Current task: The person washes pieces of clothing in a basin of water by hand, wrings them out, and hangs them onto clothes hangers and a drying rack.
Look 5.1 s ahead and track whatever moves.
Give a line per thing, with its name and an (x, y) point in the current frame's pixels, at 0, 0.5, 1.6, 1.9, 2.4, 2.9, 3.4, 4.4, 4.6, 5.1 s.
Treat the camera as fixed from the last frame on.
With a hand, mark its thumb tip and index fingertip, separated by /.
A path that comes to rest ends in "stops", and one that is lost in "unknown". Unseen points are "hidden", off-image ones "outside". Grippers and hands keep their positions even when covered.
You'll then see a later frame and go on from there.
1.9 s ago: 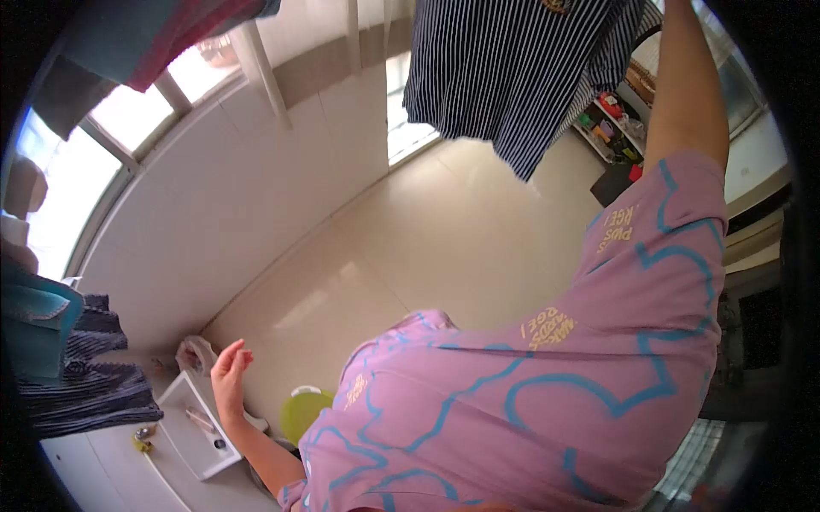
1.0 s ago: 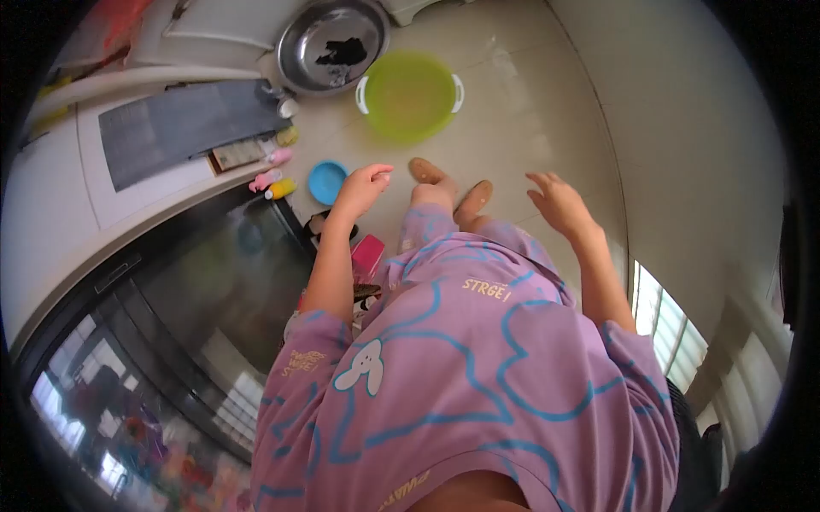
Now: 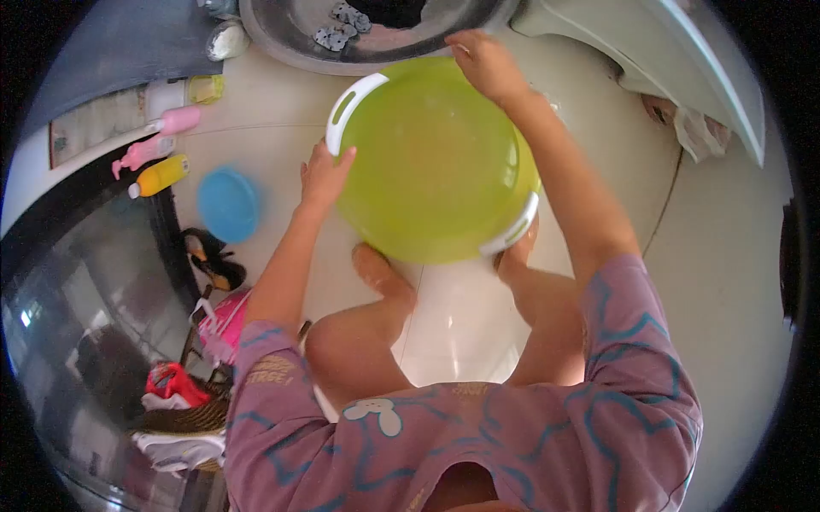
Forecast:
small black garment: (388, 10) outside (448, 177) (453, 171) (431, 172) (425, 164) (414, 161) (439, 178) stops
left hand: (350, 154)/(322, 141) (345, 150)/(322, 137) (414, 163)/(416, 162) (419, 147)/(433, 143) (402, 148)/(422, 129) (412, 149)/(420, 145) (402, 143)/(419, 139) (409, 173)/(420, 145) (388, 157)/(401, 148) (399, 144)/(402, 141)
right hand: (454, 51)/(449, 40) (383, 20)/(390, 12) (467, 155)/(444, 130) (443, 146)/(439, 133) (432, 233)/(426, 217) (448, 171)/(429, 153) (428, 218)/(420, 209) (444, 138)/(427, 145) (468, 130)/(475, 121) (447, 152)/(436, 139)

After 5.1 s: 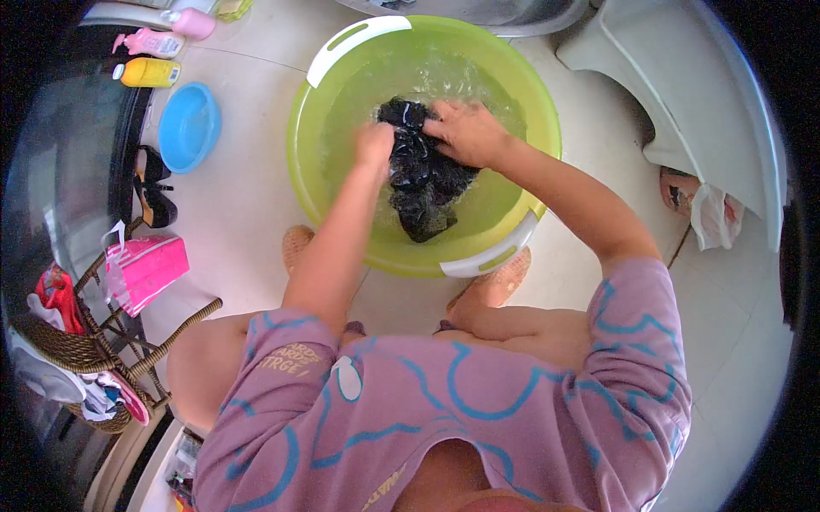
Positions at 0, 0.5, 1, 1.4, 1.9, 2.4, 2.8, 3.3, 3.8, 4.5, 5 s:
small black garment: (420, 169) (435, 159) (439, 148) (425, 168) (433, 149) (420, 120) (404, 119) (411, 119) (430, 131) (416, 102) (404, 161)
left hand: (391, 117)/(395, 119) (414, 90)/(434, 90) (380, 93)/(360, 65) (393, 124)/(419, 135) (417, 126)/(421, 126) (398, 109)/(434, 118) (396, 110)/(419, 98) (375, 111)/(348, 114) (378, 95)/(418, 81) (418, 116)/(408, 135) (398, 111)/(426, 113)
right hand: (442, 141)/(434, 122) (425, 112)/(437, 96) (468, 111)/(470, 90) (420, 144)/(423, 141) (449, 126)/(463, 117) (448, 142)/(441, 112) (387, 183)/(373, 144) (454, 148)/(435, 125) (461, 161)/(451, 133) (440, 152)/(421, 126) (401, 196)/(360, 161)

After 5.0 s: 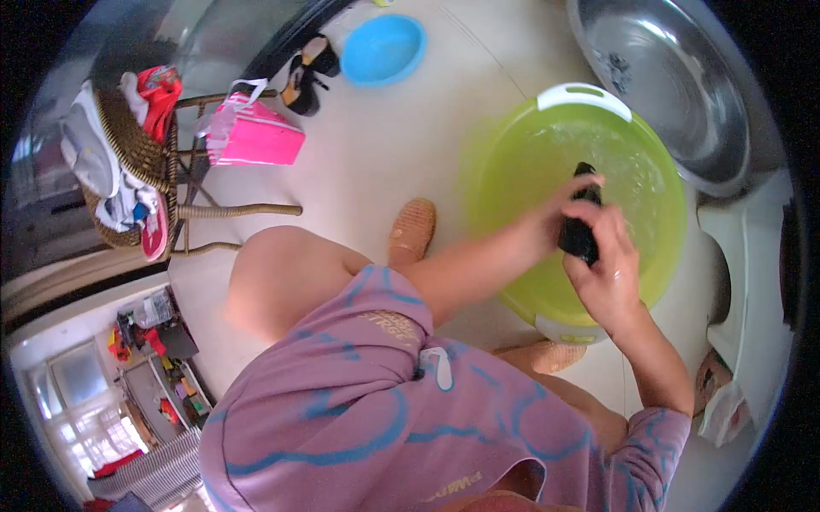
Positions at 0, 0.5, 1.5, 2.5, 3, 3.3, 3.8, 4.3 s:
small black garment: (580, 220) (589, 219) (610, 221) (584, 184) (594, 189) (586, 196) (583, 192) (583, 213)
left hand: (588, 177)/(606, 194) (582, 170)/(569, 139) (586, 166)/(625, 197) (570, 180)/(571, 180) (575, 157)/(603, 174) (573, 167)/(601, 171) (568, 179)/(552, 146) (587, 172)/(610, 189)
right hand: (576, 246)/(578, 203) (606, 225)/(598, 205) (647, 241)/(635, 238) (593, 224)/(603, 200) (581, 204)/(598, 178) (562, 220)/(580, 191) (600, 220)/(604, 193) (598, 185)/(598, 176)

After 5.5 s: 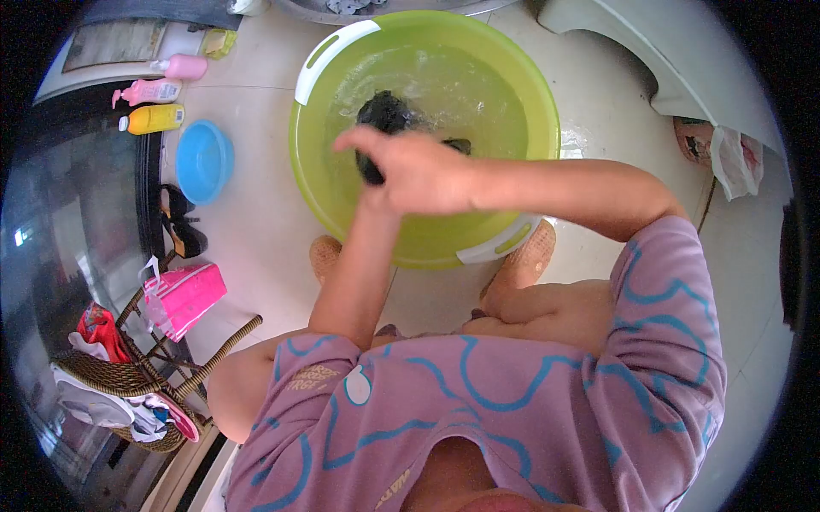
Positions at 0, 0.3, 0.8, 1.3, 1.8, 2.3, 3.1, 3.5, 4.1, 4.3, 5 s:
small black garment: (383, 128) (378, 127) (405, 123) (380, 136) (406, 130) (388, 145) (426, 138) (405, 102) (422, 137) (431, 140) (431, 107)
left hand: (372, 122)/(403, 111) (374, 128)/(393, 117) (378, 134)/(382, 132) (372, 120)/(411, 107) (382, 133)/(339, 129) (370, 118)/(401, 105) (371, 114)/(368, 112) (330, 128)/(439, 117) (371, 130)/(451, 114) (378, 127)/(469, 120) (416, 120)/(462, 116)
right hand: (375, 190)/(354, 144) (390, 148)/(366, 115) (427, 136)/(419, 91) (391, 182)/(351, 154) (448, 137)/(425, 109) (374, 205)/(344, 158) (452, 124)/(440, 120) (459, 149)/(432, 138) (448, 104)/(444, 115) (443, 89)/(424, 98) (395, 74)/(370, 61)

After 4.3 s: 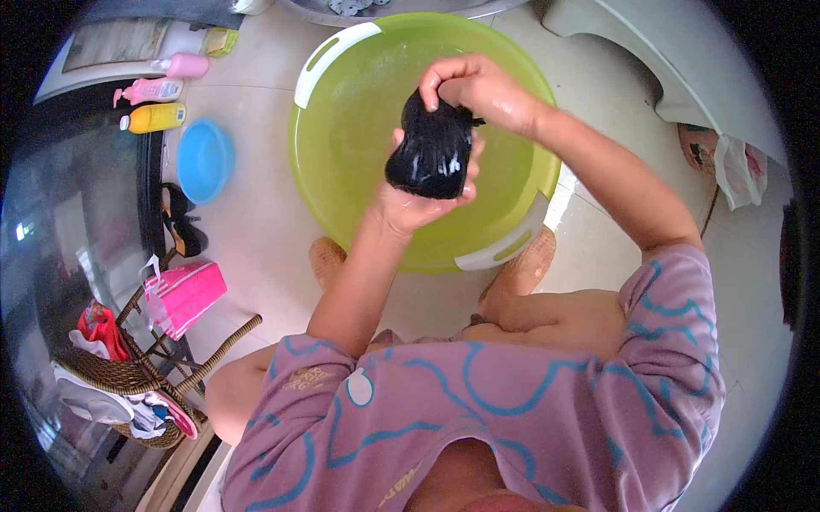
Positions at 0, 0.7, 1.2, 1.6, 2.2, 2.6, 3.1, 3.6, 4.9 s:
small black garment: (430, 147) (431, 114) (444, 142) (429, 86) (444, 105) (436, 106) (405, 110) (386, 29) (463, 75)
left hand: (377, 134)/(469, 126) (415, 128)/(463, 123) (465, 136)/(467, 143) (404, 111)/(467, 89) (451, 126)/(489, 133) (462, 124)/(468, 118) (352, 108)/(425, 72) (379, 14)/(336, 6) (502, 121)/(508, 81)
right hand: (443, 95)/(424, 104) (395, 80)/(369, 65) (398, 108)/(390, 104) outside/(379, 6) (404, 93)/(388, 80) (408, 83)/(401, 74) (399, 152)/(381, 149) outside (435, 29)/(430, 34)

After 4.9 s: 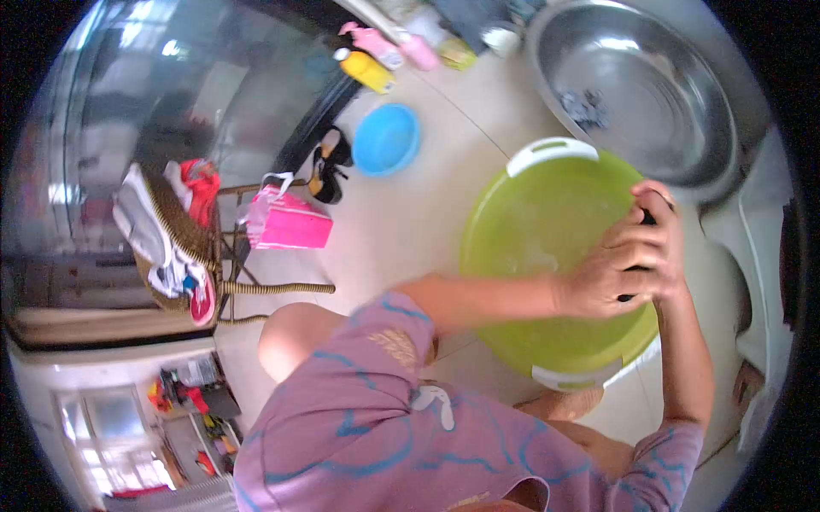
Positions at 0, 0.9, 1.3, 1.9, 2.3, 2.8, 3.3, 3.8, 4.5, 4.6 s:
small black garment: (639, 250) (606, 260) (630, 198) (649, 305) (631, 272) (635, 297) (588, 307) (555, 280) (562, 287) (559, 295)
left hand: (642, 298)/(662, 277) (615, 252)/(622, 253) (619, 178)/(614, 155) (629, 357)/(628, 347) (636, 345)/(643, 338) (611, 369)/(609, 355) (573, 381)/(576, 371) (571, 356)/(571, 347) (595, 392)/(592, 386) (598, 416)/(595, 408)
right hand: (641, 201)/(636, 201) (567, 298)/(560, 281) (661, 196)/(661, 175) (632, 233)/(622, 229) (626, 236)/(622, 231) (607, 250)/(608, 251) (567, 292)/(573, 302) (528, 268)/(536, 280) (511, 228)/(531, 265) (491, 224)/(520, 270)

